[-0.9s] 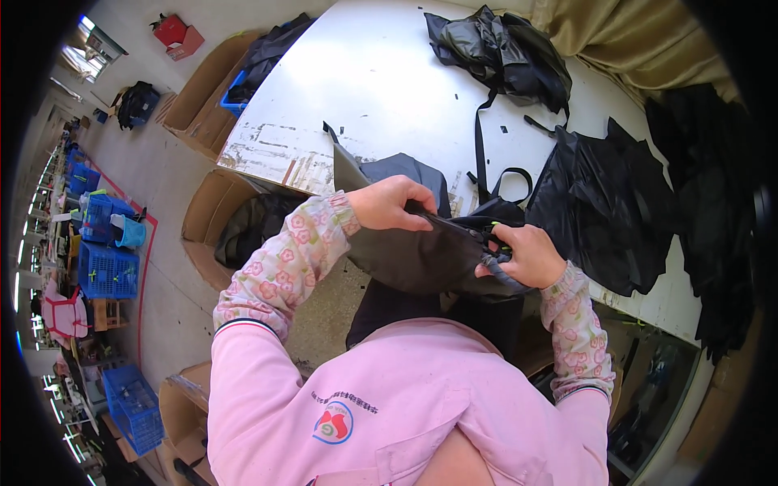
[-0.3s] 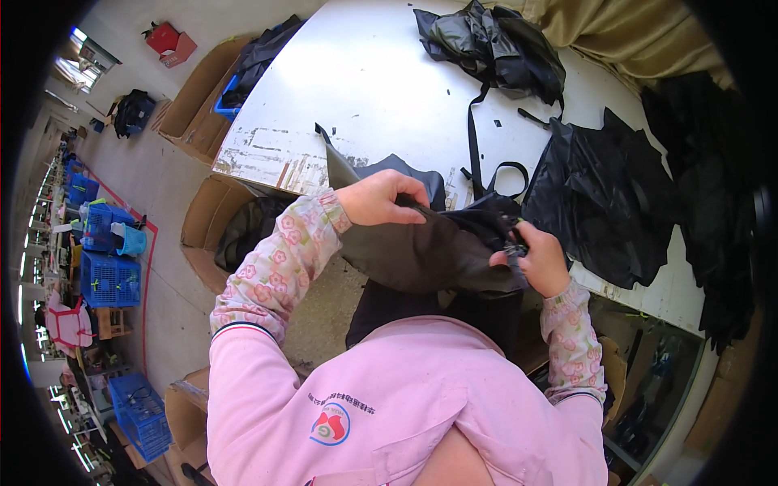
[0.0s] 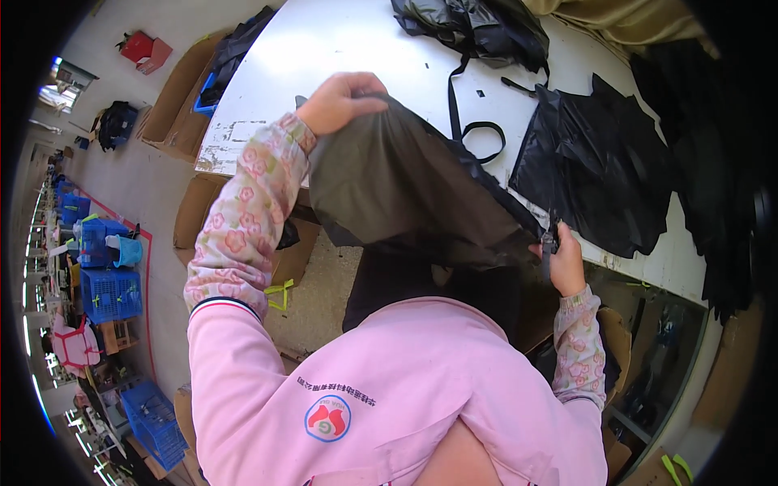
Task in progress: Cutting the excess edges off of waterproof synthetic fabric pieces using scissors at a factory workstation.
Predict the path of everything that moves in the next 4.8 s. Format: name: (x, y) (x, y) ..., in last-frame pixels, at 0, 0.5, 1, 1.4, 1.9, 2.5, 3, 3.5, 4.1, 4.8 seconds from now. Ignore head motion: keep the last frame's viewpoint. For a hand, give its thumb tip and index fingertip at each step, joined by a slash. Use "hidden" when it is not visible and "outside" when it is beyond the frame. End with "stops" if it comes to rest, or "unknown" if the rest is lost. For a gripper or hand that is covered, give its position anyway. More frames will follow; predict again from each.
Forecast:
olive and black fabric bag: (413, 188) (441, 153) (442, 150) (441, 145) (434, 158) (436, 167) (437, 169) (440, 172) (427, 182) (201, 191)
dark metal scissors: (551, 234) (546, 223) (503, 235) (463, 225) (546, 207) (538, 245) (529, 240) (542, 249) (536, 231) (545, 100)
left hand: (384, 105)/(385, 100) (450, 219)/(459, 208) (460, 226)/(474, 216) (455, 216)/(465, 207) (480, 232)/(486, 215) (486, 230)/(493, 217) (488, 234)/(495, 223) (489, 236)/(496, 227) (312, 188)/(305, 187) (123, 251)/(128, 254)
right hand: (536, 244)/(553, 232) (528, 222)/(546, 214) (490, 236)/(501, 232) (479, 243)/(484, 226) (506, 232)/(522, 227) (536, 280)/(561, 259) (528, 273)/(557, 253) (537, 271)/(563, 258) (519, 245)/(529, 240) (519, 108)/(536, 108)

